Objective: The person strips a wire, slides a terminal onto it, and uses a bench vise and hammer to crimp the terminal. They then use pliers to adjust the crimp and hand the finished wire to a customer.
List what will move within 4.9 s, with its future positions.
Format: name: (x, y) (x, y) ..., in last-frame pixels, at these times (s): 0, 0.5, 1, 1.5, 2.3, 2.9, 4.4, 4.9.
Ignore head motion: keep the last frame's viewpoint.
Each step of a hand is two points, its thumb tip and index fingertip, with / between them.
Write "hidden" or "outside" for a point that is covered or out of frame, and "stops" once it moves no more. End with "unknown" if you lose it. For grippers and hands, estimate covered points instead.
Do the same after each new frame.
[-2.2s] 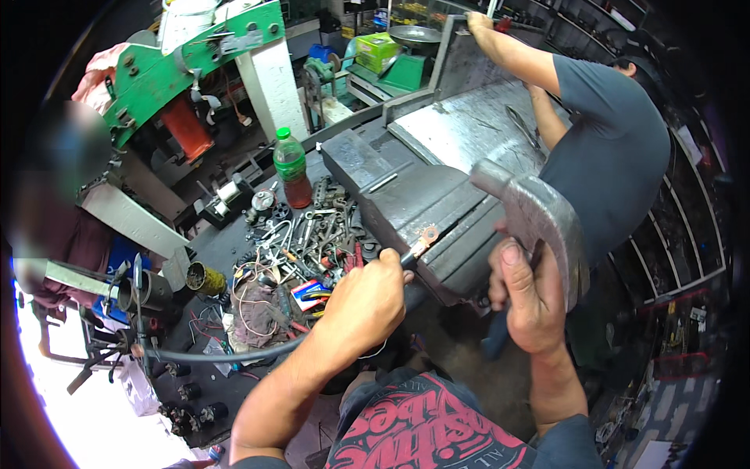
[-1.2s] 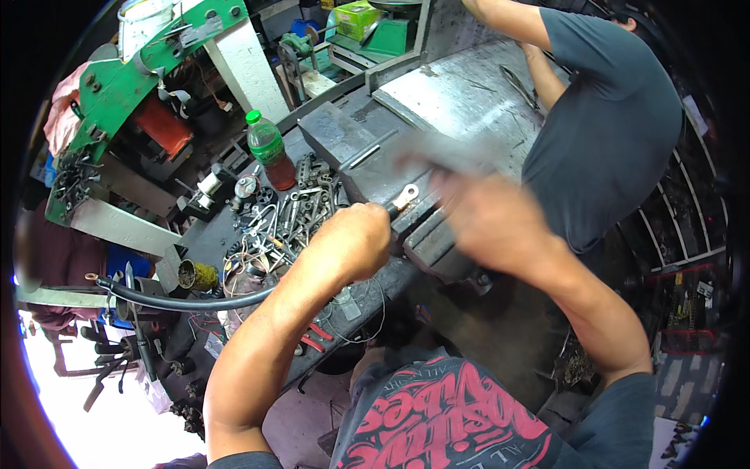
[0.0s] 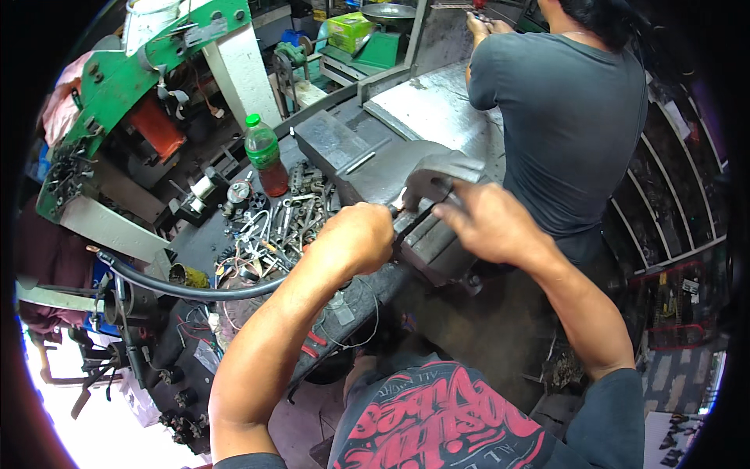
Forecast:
claw hammer with blue grip: (469, 205) (455, 179) (450, 184) (457, 197) (477, 193) (484, 197) (471, 193) (479, 178)
black cable with copper lugs: (246, 293) (262, 302) (250, 304) (275, 254) (270, 296) (292, 288) (306, 278) (317, 278)
small steel punch: (360, 162) (360, 162) (360, 162) (371, 152) hidden hidden (418, 166) (423, 168)
left hand: (371, 244)/(367, 240) (370, 241)/(362, 235) (385, 226)/(360, 232) (357, 163)/(351, 160) (364, 256)/(368, 236) (375, 231)/(375, 218) (418, 175)/(418, 161) (423, 179)/(425, 165)
right hand: (433, 201)/(446, 190) (411, 195)/(434, 165) (413, 197)/(432, 168) (412, 198)/(431, 173) (428, 179)/(446, 163) (432, 179)/(435, 165) (432, 179)/(437, 166) (449, 167)/(455, 161)

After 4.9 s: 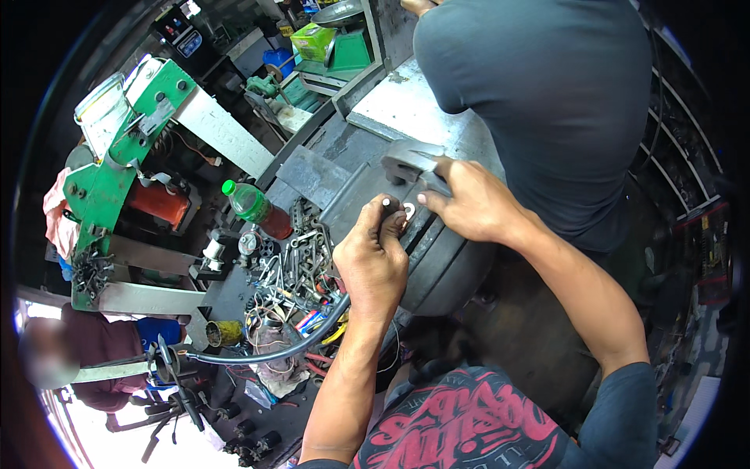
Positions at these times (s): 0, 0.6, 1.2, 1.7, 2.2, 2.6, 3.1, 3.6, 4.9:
claw hammer with blue grip: (463, 193) (491, 158) (478, 182) (483, 193) (499, 93) (482, 167) (454, 183) (453, 184) (461, 190)
small steel punch: (387, 209) (388, 205) (396, 212) (399, 214) (399, 208) (396, 205) (373, 209) (378, 209) (403, 218)
right hand: (422, 193)/(432, 179) (442, 167)/(457, 139) (441, 185)/(457, 165) (436, 192)/(466, 171) (441, 118)/(466, 96) (440, 184)/(462, 157) (417, 203)/(441, 159) (415, 204)/(434, 163) (418, 170)/(450, 150)

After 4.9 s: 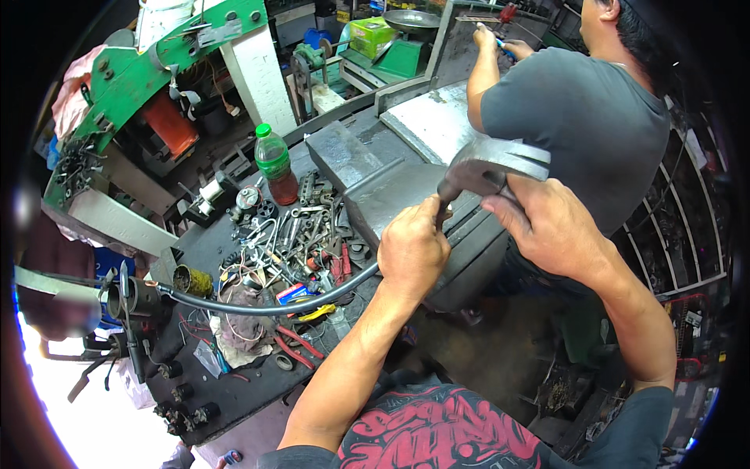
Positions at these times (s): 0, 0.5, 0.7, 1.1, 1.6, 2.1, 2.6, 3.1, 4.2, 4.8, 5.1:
claw hammer with blue grip: (521, 199) (555, 161) (524, 200) (474, 196) (465, 200) (463, 200) (529, 180) (541, 203) hidden (473, 210) (472, 207)
black cable with copper lugs: (311, 305) (313, 304) (315, 301) (315, 300) (323, 294) (322, 296) (321, 303) (310, 307) (338, 280) (316, 305) (326, 300)
small steel punch: (441, 213) (443, 206) (438, 210) (431, 203) (424, 200) (424, 205) (432, 206) (438, 210) (463, 194) (423, 199) (422, 200)
left hand: (437, 218)/(442, 199) (438, 214)/(441, 199) (434, 215)/(436, 199) (432, 209)/(431, 196) (430, 210)/(431, 197) (430, 212)/(430, 199) (430, 217)/(433, 201) (435, 216)/(441, 202) (454, 217)/(457, 196) (430, 207)/(430, 200) (432, 205)/(431, 200)
right hand: (501, 172)/(518, 169) (525, 141)/(536, 140) (511, 191)/(523, 188) (448, 200)/(468, 181) (440, 204)/(458, 186) (438, 206)/(452, 184) (497, 169)/(505, 171) (516, 189)/(525, 168) unknown

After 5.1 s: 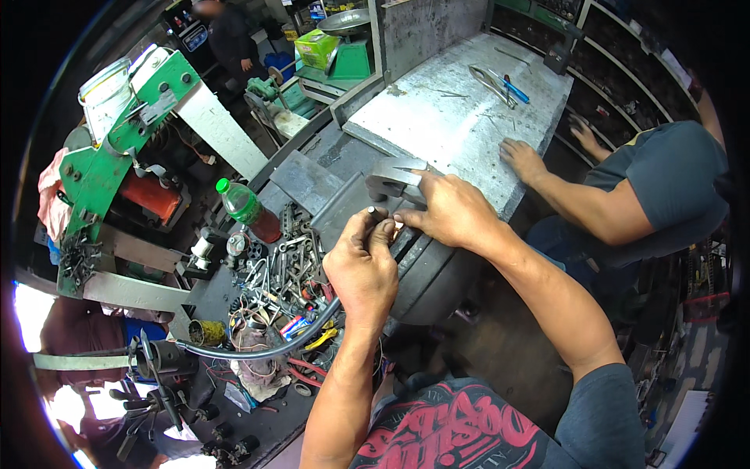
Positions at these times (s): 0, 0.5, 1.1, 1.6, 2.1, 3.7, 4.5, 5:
claw hammer with blue grip: (436, 205) (433, 201) (484, 206) (525, 148) (472, 194) (525, 146) (408, 295) (322, 290)
black cable with copper lugs: (305, 337) (303, 337) (296, 341) (300, 341) (304, 330) (277, 356) (220, 414) (277, 462)
small steel punch: (373, 218) (382, 220) (394, 230) (401, 220) (385, 213) hidden hidden hidden
left hand: (385, 220)/(383, 215) (387, 227)/(385, 214) (393, 232)/(392, 212) (397, 230)/(395, 211) (388, 221)/(387, 210) (345, 302)/(335, 287) (234, 356)/(236, 340) (270, 450)/(276, 437)
right hand: (405, 217)/(418, 187) (406, 213)/(417, 190) (447, 219)/(453, 194) (447, 139)/(473, 131) (420, 185)/(445, 155) (467, 140)/(473, 157) (360, 299)/(371, 270) (296, 284)/(293, 273)

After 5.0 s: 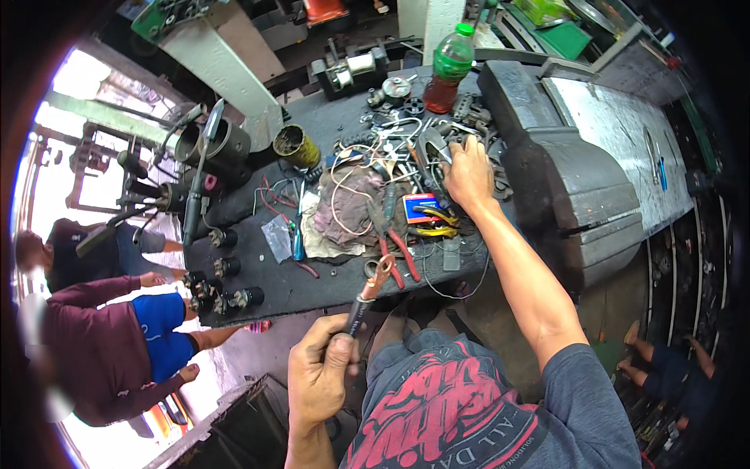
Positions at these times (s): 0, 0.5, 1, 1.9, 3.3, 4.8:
black cable with copper lugs: (340, 352) (326, 317) (392, 285) (487, 294) (452, 306) (461, 316)
roll of black electrical tape: (371, 269) (388, 243) (456, 283) (523, 279) (521, 305) (528, 327)
left hand: (346, 332)/(354, 317) (342, 287)/(343, 269) (447, 275)/(433, 251) (523, 274)/(514, 230) (500, 297)/(495, 282) (495, 314)/(493, 296)
right hand: (447, 164)/(452, 153) (379, 274)/(376, 265) (463, 278)/(461, 275) (522, 288)/(520, 276) (552, 326)/(514, 306) (579, 322)/(516, 310)

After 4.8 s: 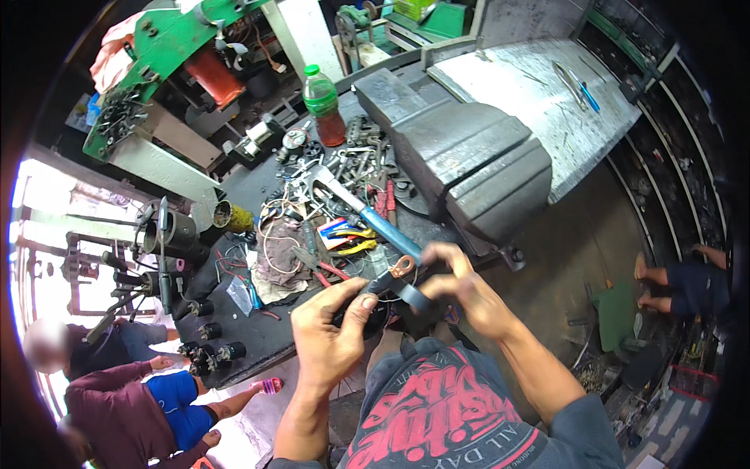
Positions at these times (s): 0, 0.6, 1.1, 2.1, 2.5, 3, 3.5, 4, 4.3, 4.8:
black cable with copper lugs: (346, 307) (374, 327) (382, 328) (369, 330) (354, 314) (373, 400) (348, 422) (380, 370) (400, 335) hidden
roll of black electrical tape: (415, 299) (414, 275) (423, 271) (413, 325) (388, 279) (355, 292) (329, 301) (308, 309) (308, 309) hidden
left hand: (380, 297)/(375, 282) (397, 316)/(394, 302) (402, 319)/(398, 304) (397, 313)/(392, 301) (379, 294)/(366, 276) (329, 352)/(336, 350) (298, 395)/(301, 398) (220, 392)/(243, 395) (206, 327)/(226, 336) (320, 302)/(338, 304)
right hand: (469, 276)/(415, 289) (479, 271)/(411, 284) (494, 274)/(423, 266) (470, 336)/(405, 312) (394, 298)/(391, 272) (338, 372)/(345, 367) (317, 327)/(313, 317) (307, 366)/(300, 347) (332, 405)/(349, 383) (349, 457)/(373, 432)

